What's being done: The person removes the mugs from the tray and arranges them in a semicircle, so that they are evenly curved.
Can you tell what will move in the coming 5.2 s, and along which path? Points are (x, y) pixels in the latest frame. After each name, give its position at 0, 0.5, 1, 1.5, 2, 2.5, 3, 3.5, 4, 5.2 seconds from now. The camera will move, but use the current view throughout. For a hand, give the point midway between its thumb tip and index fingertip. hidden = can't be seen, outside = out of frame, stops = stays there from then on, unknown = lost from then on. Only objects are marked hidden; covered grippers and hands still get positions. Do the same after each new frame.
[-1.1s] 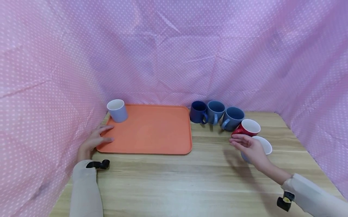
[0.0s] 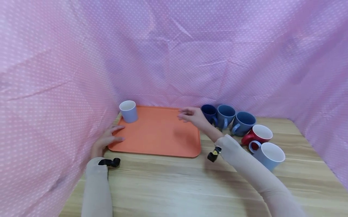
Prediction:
pale lavender mug with white interior: (129, 112) (129, 112) (129, 112) (128, 114) (128, 114) (128, 114) (137, 122) (137, 123) (152, 126) (233, 142)
right hand: (177, 114) (144, 111) (130, 112) (126, 112) (126, 112) (126, 112) (135, 120) (133, 122) (148, 125) (231, 142)

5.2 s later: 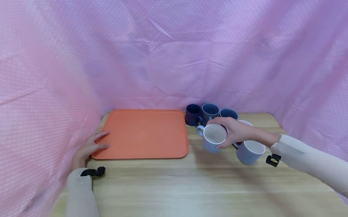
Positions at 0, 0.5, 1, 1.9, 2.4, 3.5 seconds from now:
pale lavender mug with white interior: (214, 138) (224, 146) (232, 154) (235, 157) (235, 159) (238, 159)
right hand: (211, 139) (223, 147) (231, 154) (235, 158) (236, 159) (237, 159)

